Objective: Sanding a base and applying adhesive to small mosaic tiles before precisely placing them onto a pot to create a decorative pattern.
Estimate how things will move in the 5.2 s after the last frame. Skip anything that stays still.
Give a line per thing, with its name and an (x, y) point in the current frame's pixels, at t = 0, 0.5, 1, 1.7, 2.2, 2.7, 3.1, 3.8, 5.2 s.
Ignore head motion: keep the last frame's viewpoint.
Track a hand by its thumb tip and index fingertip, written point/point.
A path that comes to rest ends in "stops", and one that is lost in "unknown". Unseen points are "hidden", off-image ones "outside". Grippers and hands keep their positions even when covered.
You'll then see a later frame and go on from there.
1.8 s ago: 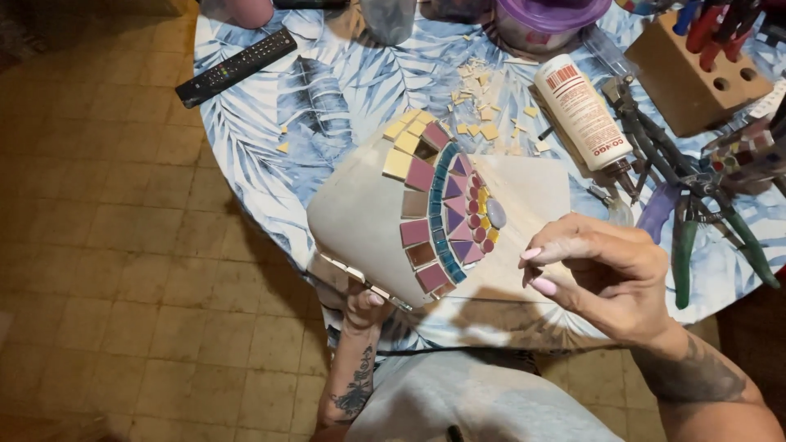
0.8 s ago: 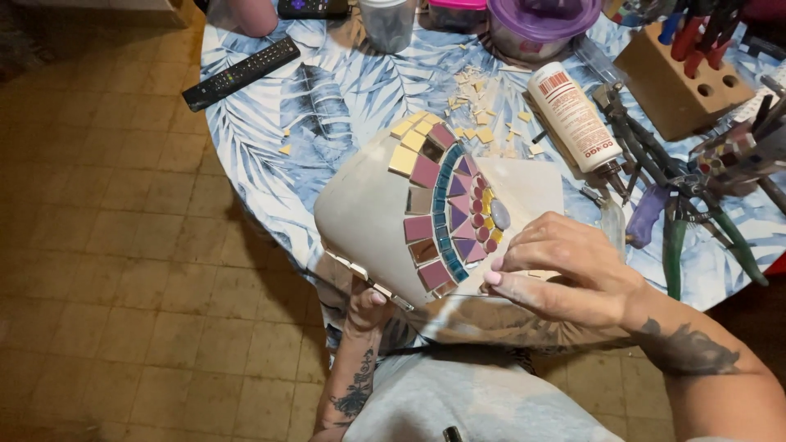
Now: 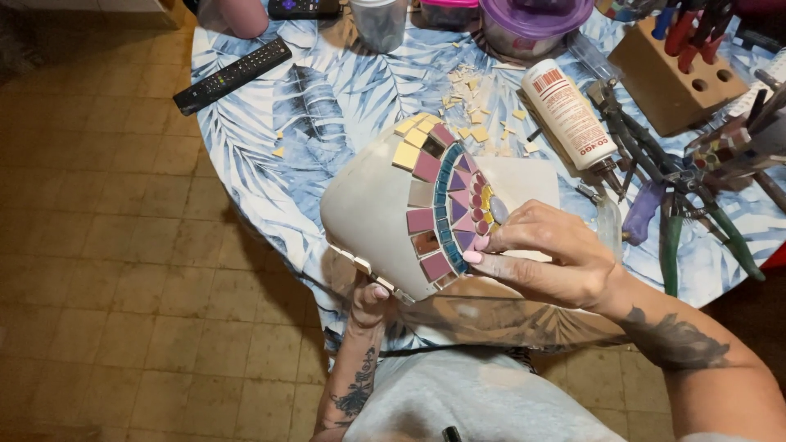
purple triangular tile: (469, 249) (463, 254) (469, 263) (475, 272) (475, 273) hidden hidden hidden (489, 269)
right hand: (477, 259)/(475, 268) (471, 252)/(472, 251) (479, 257)/(481, 269) (483, 268)/(483, 267) (483, 269)/(488, 261) (492, 269)/(495, 277) (502, 271)/(501, 281) (501, 275)/(496, 286) (514, 288)/(512, 288)

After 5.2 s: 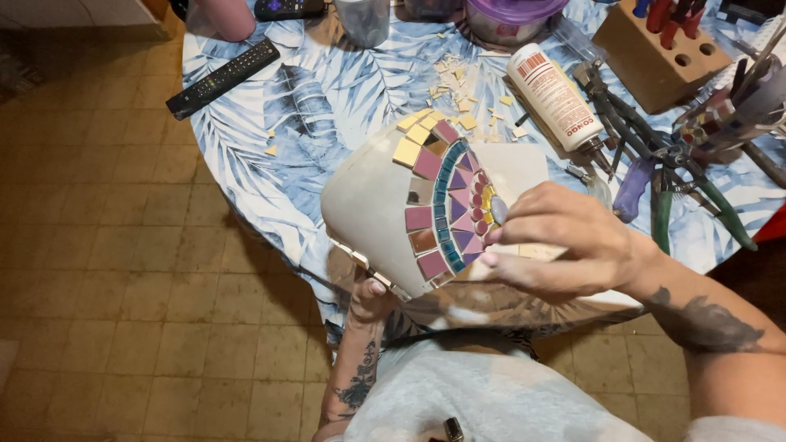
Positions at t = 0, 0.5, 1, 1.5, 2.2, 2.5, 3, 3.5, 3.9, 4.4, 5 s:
mosaic flower pot: (410, 206) (401, 203) (409, 202) (410, 205) (410, 202) (412, 200) (410, 199) (406, 182) (347, 119) (316, 92) (321, 102)
left hand: (390, 283)/(385, 231) (383, 271)/(378, 227) (361, 255)/(358, 227) (358, 257)/(357, 231) (360, 262)/(361, 240) (370, 263)/(370, 242) (394, 274)/(397, 252) (407, 261)/(398, 222) (363, 198)/(331, 151) (338, 154)/(271, 104) (353, 171)/(294, 115)
right hand: (497, 264)/(495, 264) (539, 243)/(523, 227) (452, 307)/(444, 265) (455, 271)/(449, 271) (457, 278)/(451, 260) (537, 300)/(523, 239) (560, 161)/(513, 136) (503, 97)/(427, 146) (427, 39)/(363, 72) (384, 25)/(330, 57) (387, 38)/(351, 47)

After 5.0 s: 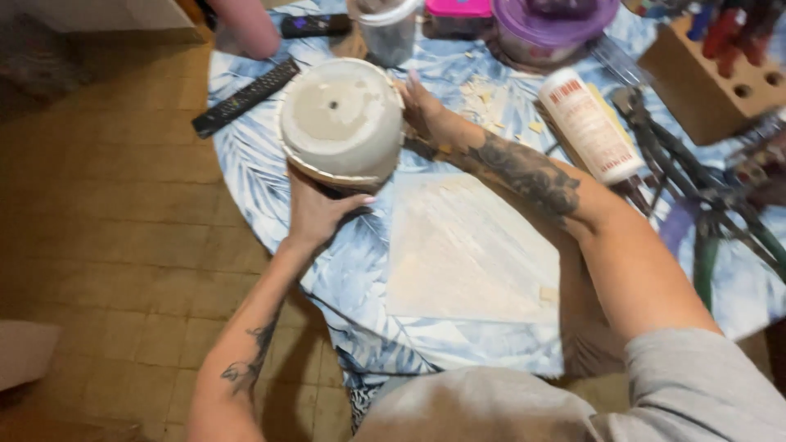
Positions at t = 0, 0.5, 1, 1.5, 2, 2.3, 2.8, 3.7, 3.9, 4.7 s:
small yellow tile: (549, 295) (549, 295) (551, 292) (534, 233) (512, 187) (518, 179) (507, 144) (511, 139) (509, 137) (505, 131)
green-handled tile nippers: (729, 223) (729, 223) (729, 223) (729, 223) (738, 230) outside (723, 221) (568, 163) (564, 164) (561, 160)
left hand: (368, 203)/(310, 143) (480, 324)/(469, 274) (536, 311)/(538, 268) (533, 219)/(541, 245) (511, 176)/(504, 202) (514, 170)/(522, 185) (506, 143)/(500, 169) (508, 126)/(501, 154) (506, 122)/(497, 150) (496, 117)/(497, 143)
right hand: (409, 66)/(373, 71) (563, 278)/(560, 267) (552, 292)/(558, 284) (549, 247)/(540, 244) (699, 243)/(716, 261) outside (691, 252)/(716, 223) (605, 166)/(588, 151) (599, 172)/(585, 153) (595, 173)/(582, 155)

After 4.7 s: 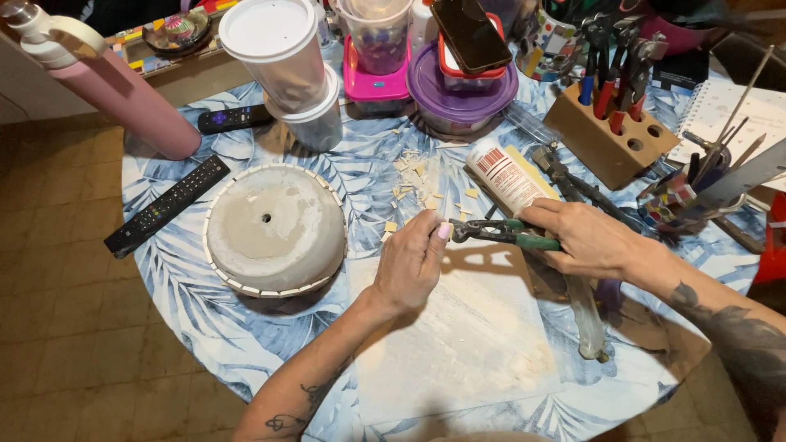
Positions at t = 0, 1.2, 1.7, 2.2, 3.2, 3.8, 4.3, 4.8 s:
small yellow tile: (450, 230) (440, 222) (435, 218) (438, 221) (437, 217) (442, 220) (479, 292) (479, 337)
green-handled tile nippers: (505, 232) (498, 215) (495, 211) (497, 214) (497, 209) (634, 246) (677, 284) (674, 282)
left hand: (439, 223)/(444, 242) (433, 215)/(437, 231) (426, 212)/(432, 227) (430, 213)/(434, 230) (427, 211)/(436, 228) (439, 216)/(438, 237) (472, 284)/(486, 301) (468, 347)/(475, 349)
right hand: (539, 246)/(523, 229) (528, 225)/(520, 212) (520, 215)/(512, 201) (525, 221)/(509, 201) (520, 219)/(504, 205) (620, 282)/(651, 254) (636, 304)/(669, 281) (486, 330)/(480, 322)

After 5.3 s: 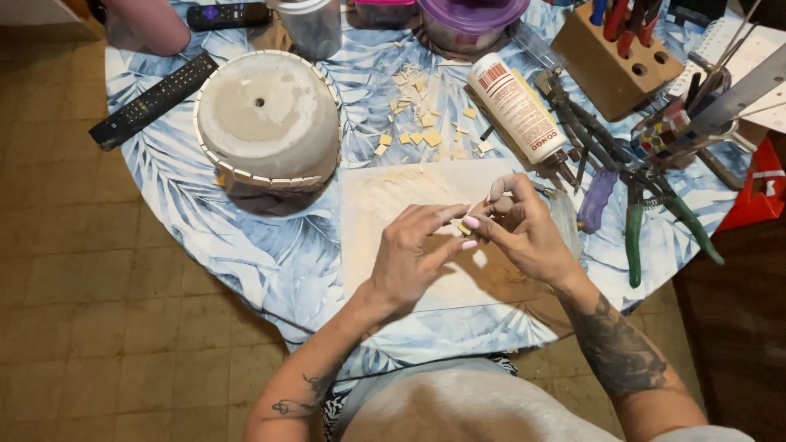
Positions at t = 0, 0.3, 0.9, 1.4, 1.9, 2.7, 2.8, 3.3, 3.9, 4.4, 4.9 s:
left hand: (465, 237)/(467, 209) (462, 227)/(459, 208) (456, 266)/(459, 227) (451, 276)/(451, 244) (453, 279)/(451, 245) (454, 279)/(454, 245) (454, 279)/(454, 245) (453, 281)/(453, 245) (454, 283)/(452, 247) (455, 284)/(453, 248) (464, 246)/(459, 198)
right hand: (472, 222)/(488, 200) (474, 211)/(478, 209) (482, 224)/(490, 228) (408, 185)/(416, 185) (432, 204)/(436, 206) (472, 232)/(480, 232) (500, 251)/(507, 252) (477, 246)/(485, 247) (492, 251)/(499, 251) (497, 254)/(501, 253) (475, 216)/(489, 245)

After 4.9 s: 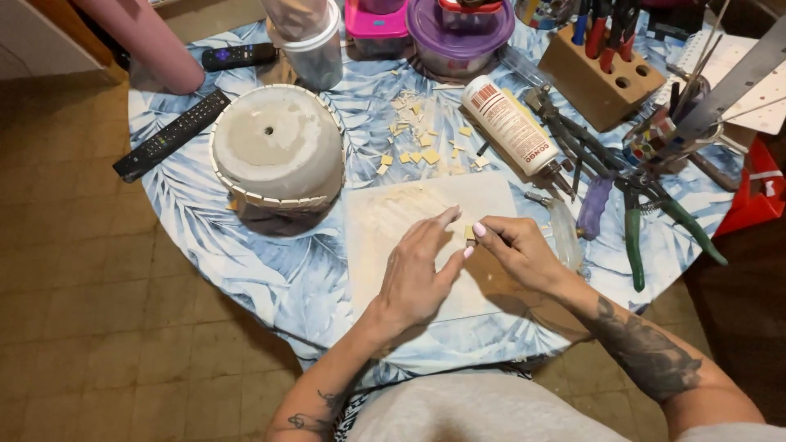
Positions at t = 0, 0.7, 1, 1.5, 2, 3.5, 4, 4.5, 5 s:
left hand: (464, 254)/(457, 209) (461, 246)/(456, 220) (459, 248)/(460, 233) (457, 306)/(451, 268) stops
right hand: (473, 226)/(489, 254) (468, 239)/(480, 268) (467, 235)/(471, 264) (496, 270)/(504, 274) (454, 249)/(465, 247) (439, 240)/(450, 238) (482, 273)/(492, 273) (493, 279)/(503, 279) (466, 257)/(474, 258)

